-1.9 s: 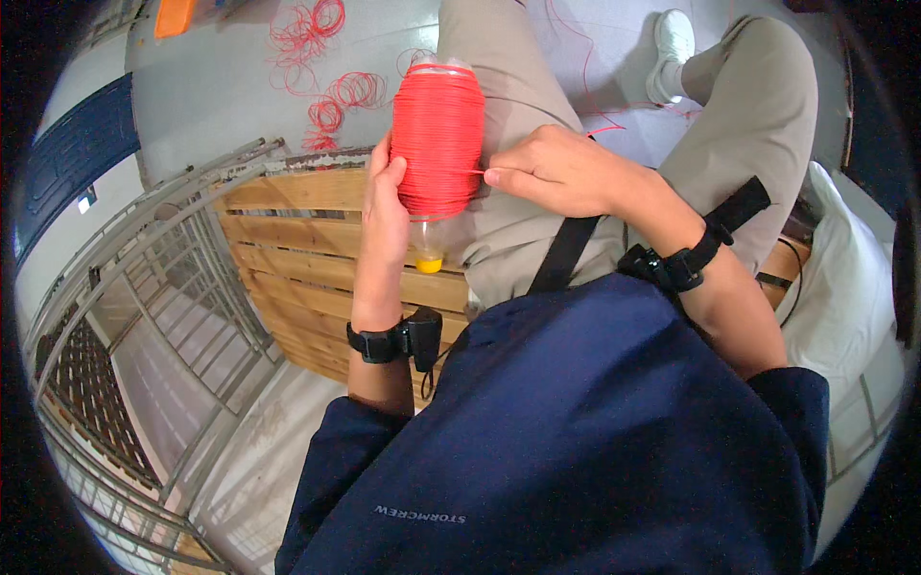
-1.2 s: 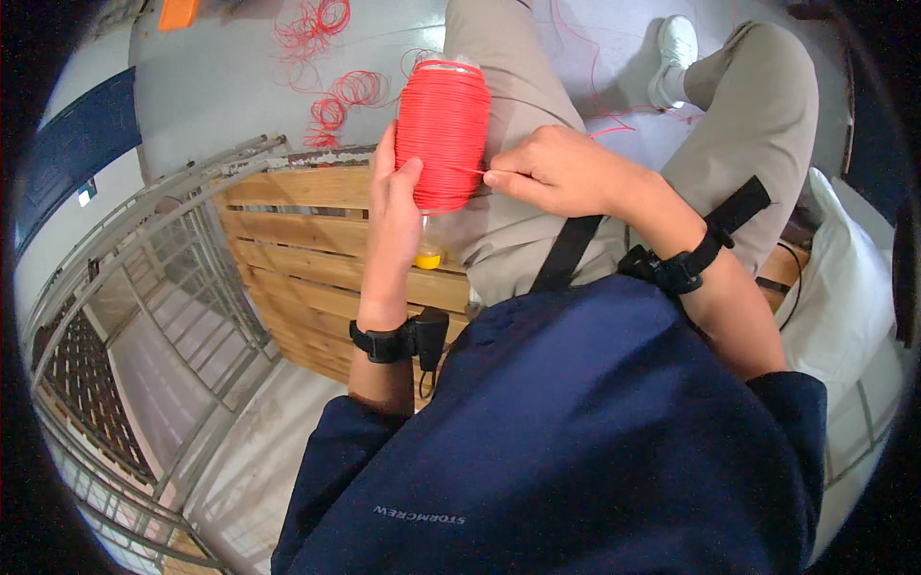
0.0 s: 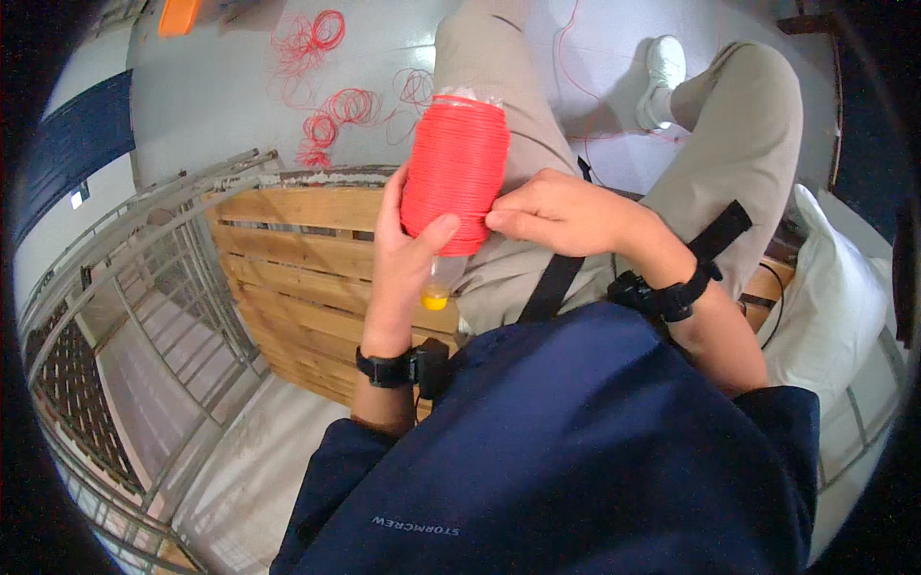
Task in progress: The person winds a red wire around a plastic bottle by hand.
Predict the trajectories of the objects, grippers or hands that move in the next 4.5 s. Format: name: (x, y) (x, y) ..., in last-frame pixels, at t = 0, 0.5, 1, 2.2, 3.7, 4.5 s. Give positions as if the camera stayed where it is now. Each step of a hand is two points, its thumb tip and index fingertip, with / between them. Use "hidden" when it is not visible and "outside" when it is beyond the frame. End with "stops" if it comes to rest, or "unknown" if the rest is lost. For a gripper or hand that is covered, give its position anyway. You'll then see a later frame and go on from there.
plastic bottle wound with red wire: (455, 184) (445, 170) (430, 174) (410, 172) (439, 178) (426, 176)
loose strand of red wire: (486, 216) (472, 207) (463, 202) (445, 186) (468, 201) (450, 198)
left hand: (451, 209)/(414, 157) (470, 214)/(406, 158) (424, 199)/(380, 162) (387, 180)/(386, 163) (433, 182)/(411, 150) (391, 173)/(392, 158)
right hand: (496, 224)/(503, 235) (482, 215)/(497, 222) (468, 209)/(493, 211) (451, 192)/(464, 186) (473, 205)/(488, 212) (456, 203)/(473, 207)

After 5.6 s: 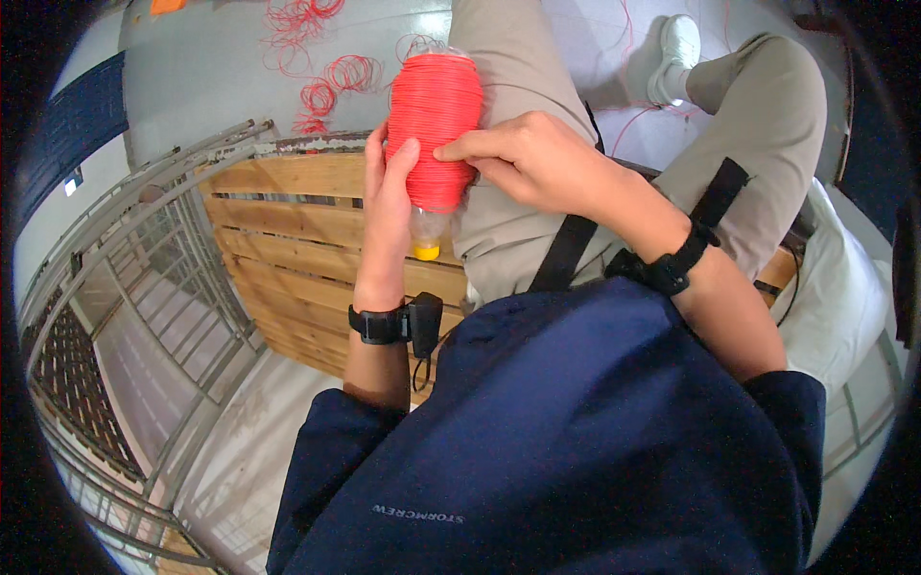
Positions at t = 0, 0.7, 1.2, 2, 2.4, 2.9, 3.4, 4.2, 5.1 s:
plastic bottle wound with red wire: (433, 141) (425, 141) (455, 140) (432, 135) (422, 134) (417, 131) (413, 142) (400, 156) (442, 151)
loose strand of red wire: (436, 155) (445, 152) (467, 151) (455, 148) (450, 144) (448, 137) (445, 154) (447, 164) (483, 168)
left hand: (408, 138)/(399, 117) (400, 144)/(403, 121) (429, 135)/(437, 121) (450, 154)/(411, 118) (423, 147)/(403, 123) (410, 143)/(399, 126) (402, 151)/(399, 135) (358, 167)/(385, 145) (387, 150)/(397, 127)
right hand: (487, 164)/(454, 151) (478, 161)/(456, 147) (497, 171)/(473, 149) (477, 164)/(461, 147) (479, 156)/(462, 140) (477, 149)/(457, 135) (473, 162)/(458, 151) (477, 170)/(465, 161) (505, 175)/(495, 164)

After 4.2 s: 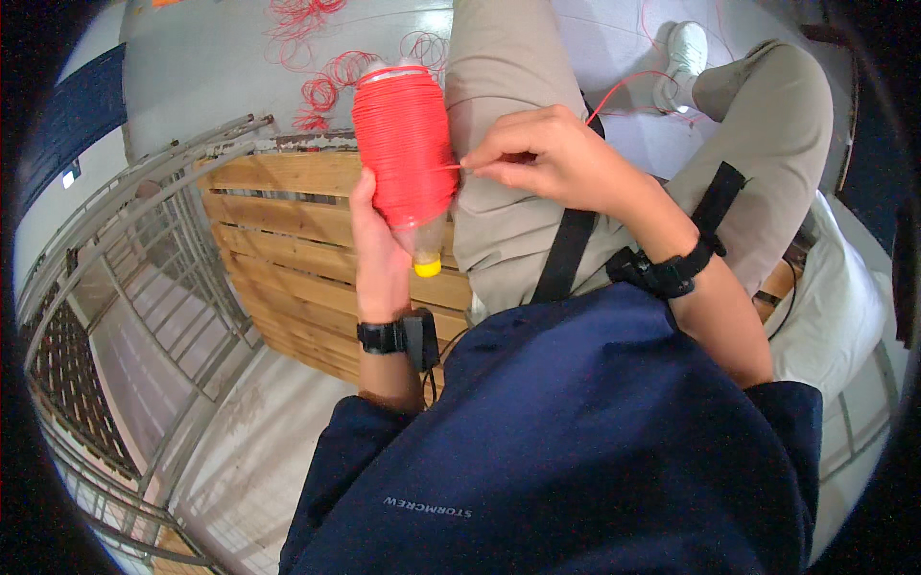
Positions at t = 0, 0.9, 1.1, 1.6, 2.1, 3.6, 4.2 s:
plastic bottle wound with red wire: (406, 155) (450, 152) (443, 149) (434, 149) (423, 150) (461, 149) (448, 151)
loose strand of red wire: (458, 167) (494, 172) (481, 173) (467, 163) (441, 158) (488, 164) (483, 162)
left hand: (363, 165)/(391, 143) (395, 150)/(404, 125) (427, 146)/(406, 123) (418, 147)/(403, 126) (401, 152)/(402, 135) (425, 150)/(426, 125) (409, 143)/(416, 122)
right hand: (489, 173)/(476, 164) (515, 180)/(506, 168) (501, 182)/(494, 169) (488, 171)/(478, 159) (471, 168)/(448, 156) (523, 176)/(497, 158) (506, 172)/(493, 158)

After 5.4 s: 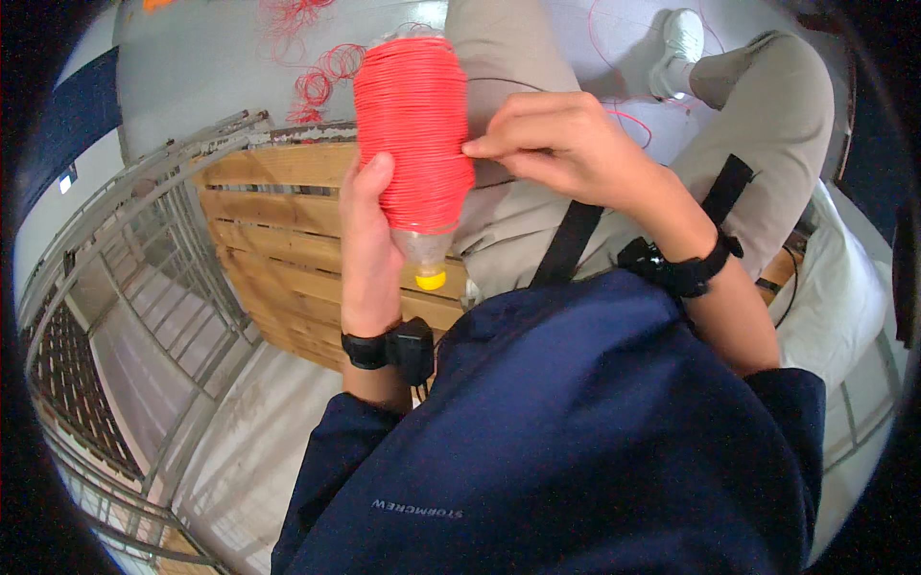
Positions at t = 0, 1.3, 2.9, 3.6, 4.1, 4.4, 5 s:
plastic bottle wound with red wire: (416, 147) (415, 144) (434, 135) (445, 130) (432, 130) stops
loose strand of red wire: (465, 151) (451, 150) (478, 139) (483, 136) (476, 130) stops
left hand: (385, 153)/(406, 125) (429, 154)/(399, 123) (421, 147)/(423, 109) (421, 121)/(426, 97) (403, 115)/(406, 102) (418, 112)/(413, 96) (430, 127)/(405, 98)
right hand: (509, 161)/(474, 146) (484, 155)/(464, 146) (512, 148)/(492, 135) (505, 147)/(495, 132) (503, 140)/(491, 128) stops

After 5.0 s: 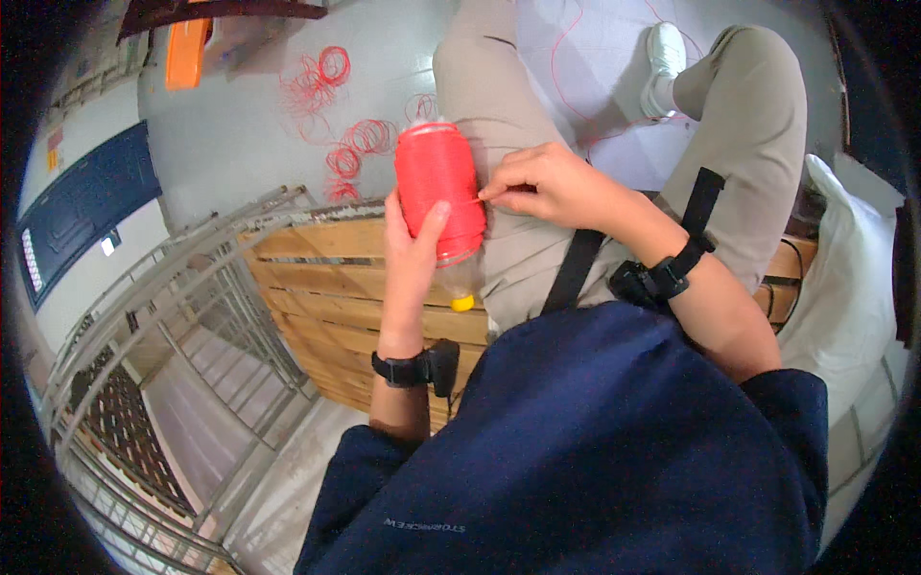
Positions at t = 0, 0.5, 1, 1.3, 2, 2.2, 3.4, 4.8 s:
loose strand of red wire: (476, 200) (474, 194) (477, 195) (466, 219) (467, 218) (479, 210) (467, 205) (473, 202)
left hand: (440, 201)/(417, 177) (441, 190)/(413, 172) (443, 190)/(419, 169) (415, 221)/(417, 186) (421, 211)/(426, 190) (451, 209)/(430, 183) (442, 203)/(421, 177) (445, 196)/(410, 168)
right hand: (503, 203)/(490, 195) (499, 199)/(487, 189) (500, 199)/(489, 193) (496, 223)/(483, 213) (495, 222)/(480, 212) (504, 217)/(488, 207) (501, 214)/(476, 204) (503, 215)/(479, 202)

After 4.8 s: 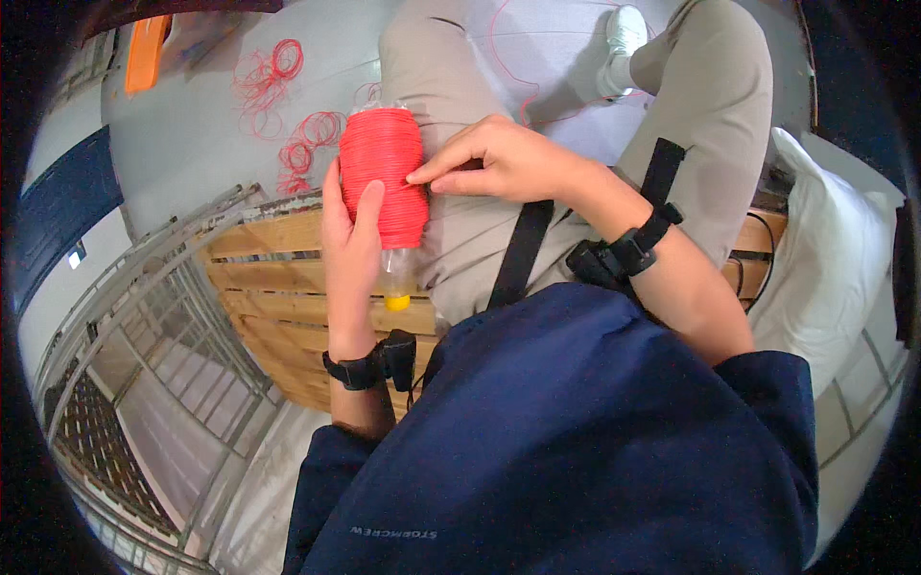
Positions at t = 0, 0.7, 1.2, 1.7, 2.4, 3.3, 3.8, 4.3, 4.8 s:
plastic bottle wound with red wire: (386, 188) (390, 183) (384, 188) (383, 192) (384, 192) (368, 197) (392, 206) (385, 198) (381, 200)
loose strand of red wire: (409, 181) (428, 168) (423, 189) (419, 197) (403, 198) (395, 200) (411, 205) (400, 196) (408, 197)
left hand: (380, 177)/(347, 152) (364, 164)/(357, 146) (366, 172)/(355, 153) (367, 183)/(357, 155) (383, 188)/(361, 157) (359, 198)/(354, 174) (364, 212)/(374, 185) (370, 190)/(366, 171) (380, 196)/(363, 172)
right hand: (441, 193)/(415, 181) (439, 175)/(451, 167) (434, 200)/(455, 194) (435, 205)/(406, 192) (439, 199)/(408, 196) (438, 197)/(397, 201) (451, 205)/(414, 207) (439, 199)/(404, 196) (448, 197)/(413, 194)

